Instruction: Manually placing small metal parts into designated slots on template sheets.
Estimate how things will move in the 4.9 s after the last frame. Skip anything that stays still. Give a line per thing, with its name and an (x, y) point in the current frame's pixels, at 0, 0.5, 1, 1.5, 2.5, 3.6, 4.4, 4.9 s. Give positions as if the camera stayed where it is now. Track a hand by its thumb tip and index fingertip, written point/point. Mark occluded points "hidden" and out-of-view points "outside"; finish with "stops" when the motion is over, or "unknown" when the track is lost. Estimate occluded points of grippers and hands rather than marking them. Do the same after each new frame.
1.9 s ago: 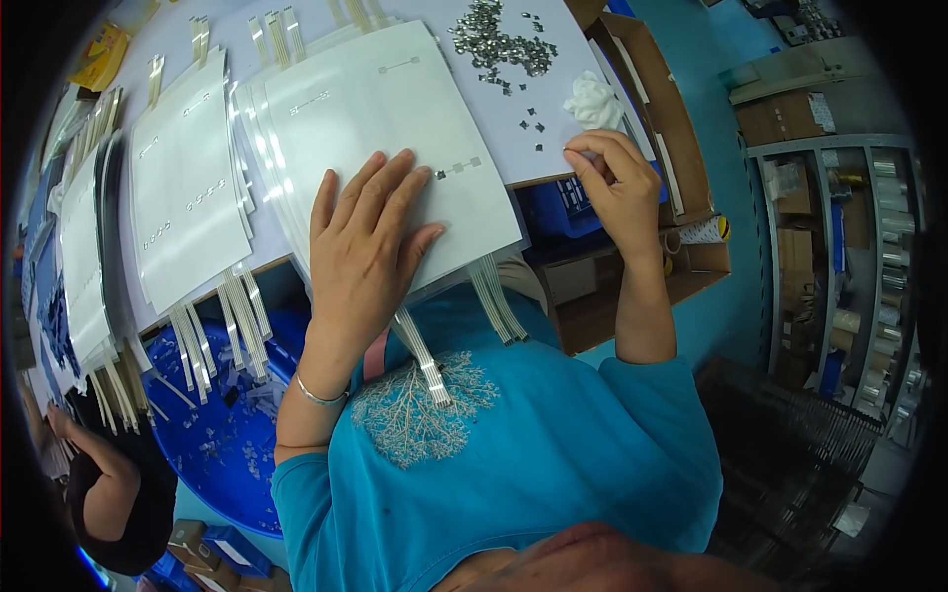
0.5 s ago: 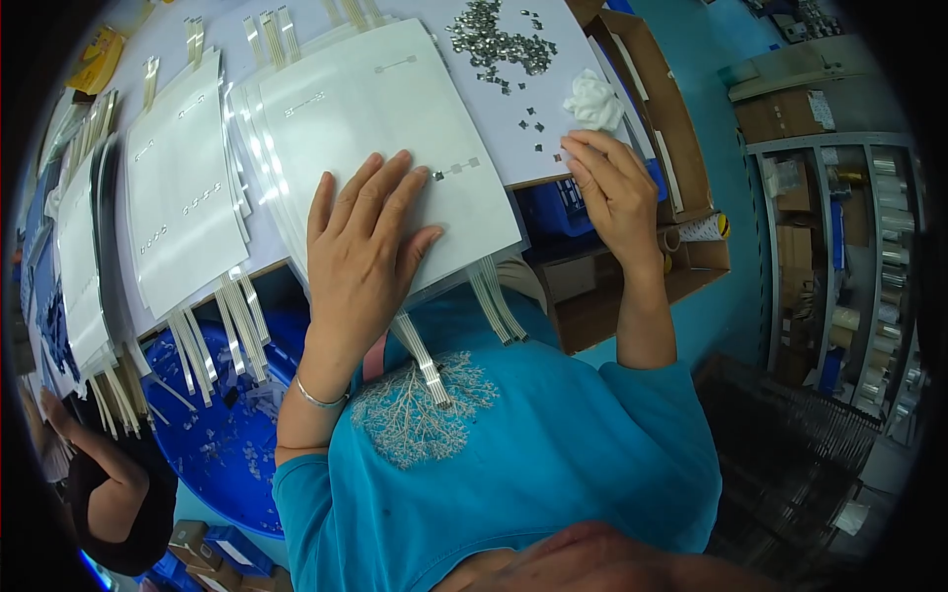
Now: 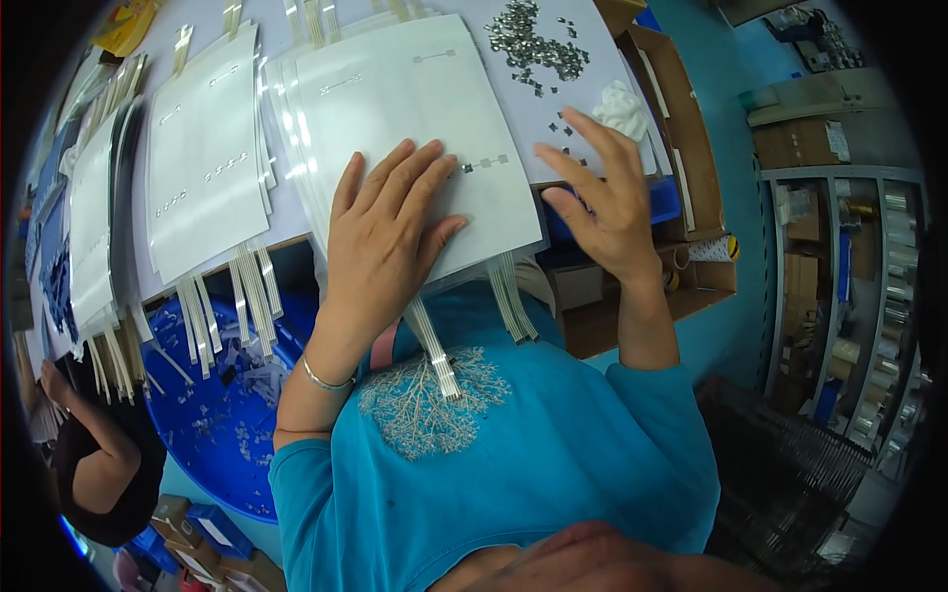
small square metal dome: (536, 149) (478, 164) stops
small square metal dome: hidden hidden hidden (582, 161) (502, 156) (525, 233) stops
right hand: (542, 183)/(540, 145) (490, 213)/(482, 163) (514, 201)/(508, 170) (580, 175)/(587, 150) (498, 191)/(502, 162) (508, 190)/(513, 161) (534, 179)/(534, 149) (499, 189)/(496, 170)

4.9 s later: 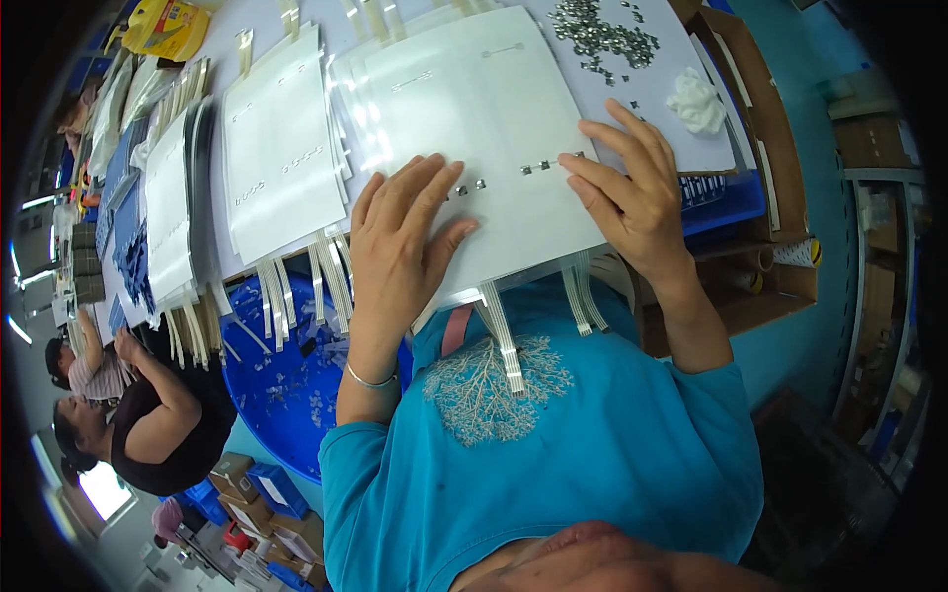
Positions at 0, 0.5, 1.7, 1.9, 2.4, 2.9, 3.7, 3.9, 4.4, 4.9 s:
white template sheet with ribbon tails: (477, 148) (477, 148) (497, 183) (496, 189) (506, 200) stops
small square metal dome: hidden hidden (638, 142) (634, 140) (512, 114) (506, 112) hidden hidden hidden (506, 110)
left hand: (471, 224)/(457, 163) (465, 223)/(482, 179) (510, 212)/(503, 149) (494, 195)/(496, 141) (509, 194)/(510, 140) (507, 191)/(504, 138) (525, 181)/(504, 114) (517, 170)/(505, 115) (511, 161)/(508, 109) (511, 160)/(495, 105)
right hand: (574, 181)/(569, 162) (557, 184)/(557, 166) (646, 163)/(644, 140) (642, 164)/(639, 141) (542, 138)/(524, 111) (525, 143)/(516, 110) (650, 130)/(651, 109) (649, 135)/(651, 118) (642, 136)/(646, 121) (658, 146)/(659, 129)

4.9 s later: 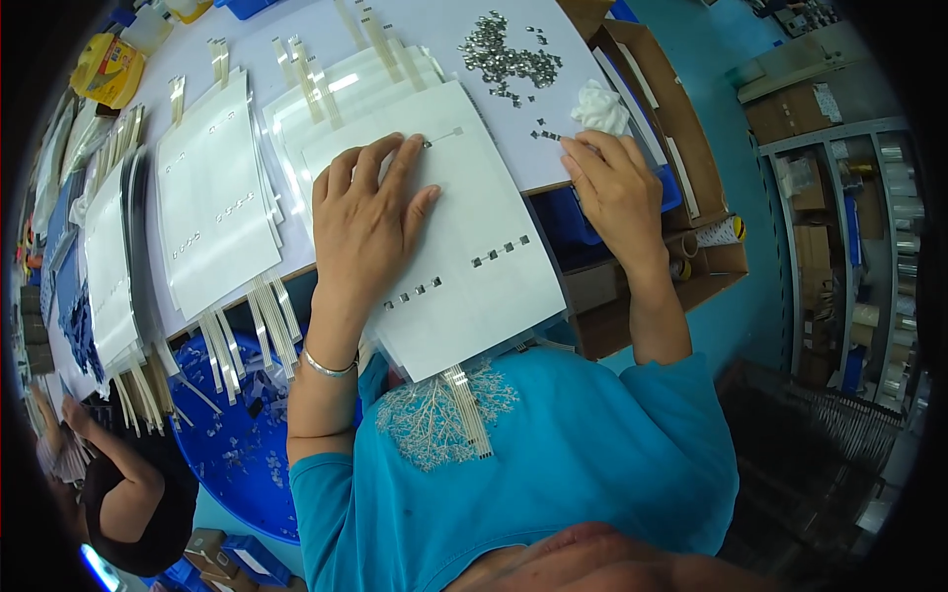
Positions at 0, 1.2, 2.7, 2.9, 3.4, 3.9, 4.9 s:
small square metal dome: (558, 138) (455, 128) hidden hidden (458, 122) stops
small square metal dome: hidden hidden (398, 155) (372, 168) stops
left hand: (434, 188)/(415, 138) (431, 186)/(424, 139) (396, 220)/(367, 184) (399, 223)/(366, 185) (403, 218)/(369, 173) (382, 212)/(369, 170) (379, 231)/(364, 193)
right hand: (570, 157)/(569, 141) (472, 153)/(462, 120) (439, 174)/(416, 147) (409, 190)/(387, 164) (487, 140)/(472, 113) (554, 147)/(552, 130) (578, 149)/(578, 136)

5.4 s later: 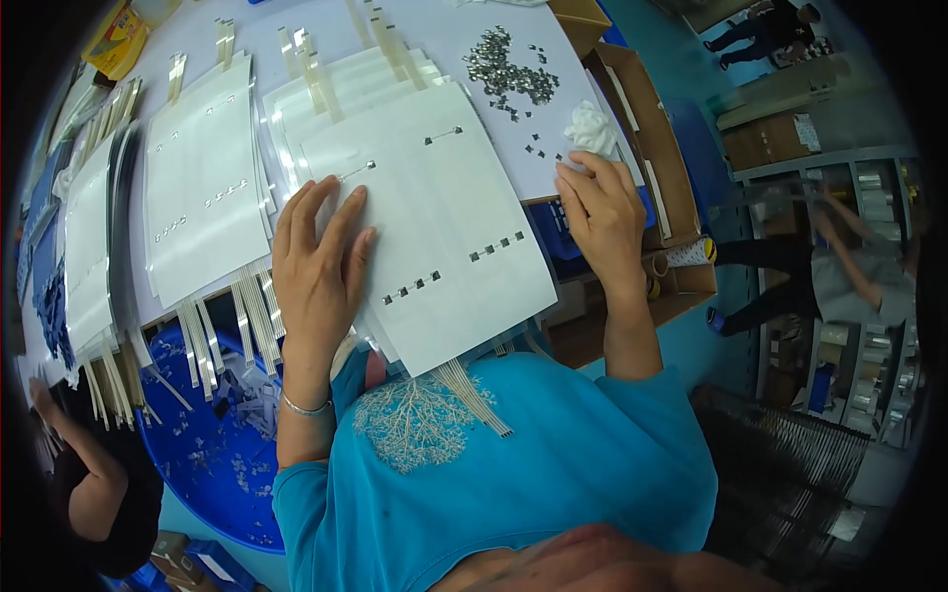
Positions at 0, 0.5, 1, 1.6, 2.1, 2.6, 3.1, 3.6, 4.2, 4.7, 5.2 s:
white template sheet with ribbon tails: (430, 225) (430, 225) (430, 225) (430, 225) (430, 225) (428, 220) (444, 225) (370, 204) (195, 176) (203, 172) (207, 173)
small square metal dome: (558, 164) (387, 164) (341, 181) hidden hidden hidden (350, 179) (350, 179) hidden hidden hidden
left hand: (367, 232)/(359, 193) (372, 236)/(353, 203) (372, 236)/(353, 209) (368, 224)/(338, 182) (342, 222)/(325, 185) (328, 218)/(324, 184) (351, 315)/(335, 271) (285, 322)/(243, 268) (141, 265)/(127, 235) (144, 249)/(129, 228) (157, 209)/(137, 202)
right hand: (562, 179)/(564, 164) (433, 181)/(406, 154) (382, 199)/(354, 178) (494, 189)/(477, 168) (547, 238)/(543, 222) (533, 291)/(546, 303) (603, 292)/(598, 312) (546, 333)/(545, 332) (534, 299)/(531, 299) (511, 251)/(505, 231) (302, 149)/(290, 149)

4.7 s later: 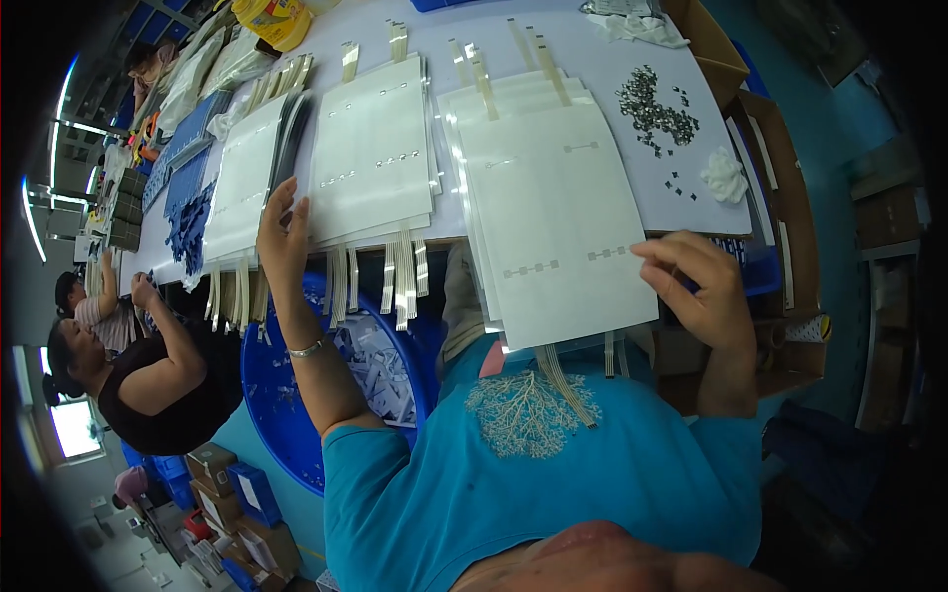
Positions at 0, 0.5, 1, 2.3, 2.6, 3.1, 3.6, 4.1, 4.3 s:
left hand: (303, 197)/(290, 177) (321, 168)/(301, 158) (324, 165)/(308, 153) (391, 240)/(386, 193) (527, 283)/(548, 234) (519, 220)/(525, 177) (517, 199)/(517, 160) (536, 199)/(537, 160) (542, 199)/(538, 157)
right hand: (638, 272)/(636, 253) (469, 148)/(457, 145) (474, 153)/(455, 152) (595, 230)/(615, 227) (728, 246)/(735, 245) (701, 200)/(709, 187) (690, 185)/(700, 185) (686, 195)/(706, 205) (692, 198)/(717, 192)

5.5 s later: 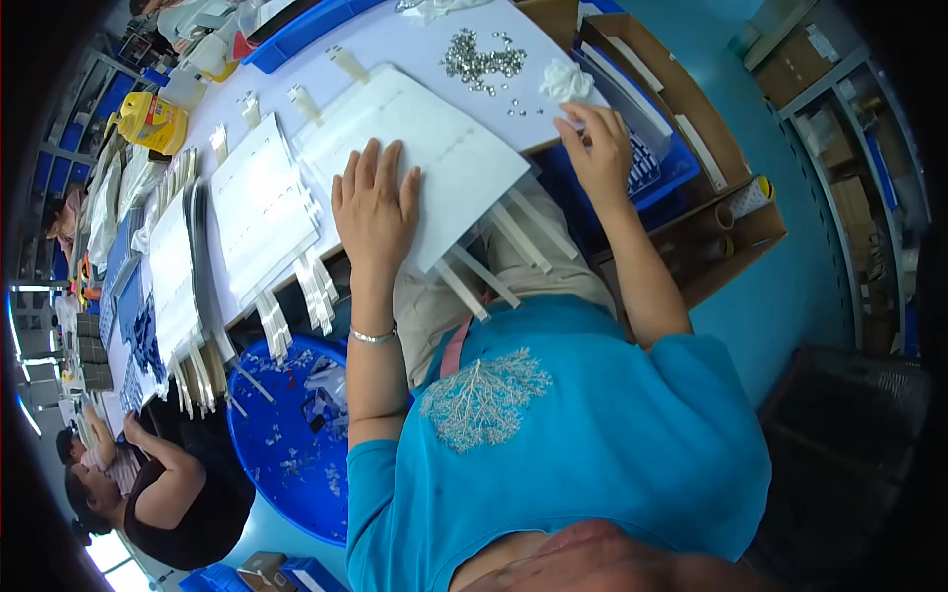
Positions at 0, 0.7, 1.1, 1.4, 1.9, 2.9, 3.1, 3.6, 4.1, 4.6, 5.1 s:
small square metal dome: hidden hidden hidden hidden hidden (539, 120) (543, 118) (442, 148) (395, 202) stops
left hand: (414, 171)/(393, 144) (422, 187)/(398, 153) (420, 178)/(396, 146) (418, 179)/(396, 147) (419, 173)/(397, 143) (417, 194)/(395, 159) (416, 187)/(397, 152) (414, 233)/(367, 190) (422, 223)/(358, 177) (433, 226)/(359, 177) (410, 235)/(382, 208)
right hand: (556, 119)/(563, 104) (553, 134)/(549, 119) (547, 130)/(545, 116) (546, 129)/(544, 116) (550, 125)/(548, 113) (547, 138)/(543, 119) (554, 137)/(547, 116) (470, 166)/(447, 142) (426, 212)/(396, 195) (427, 206)/(393, 200) (438, 182)/(418, 163)

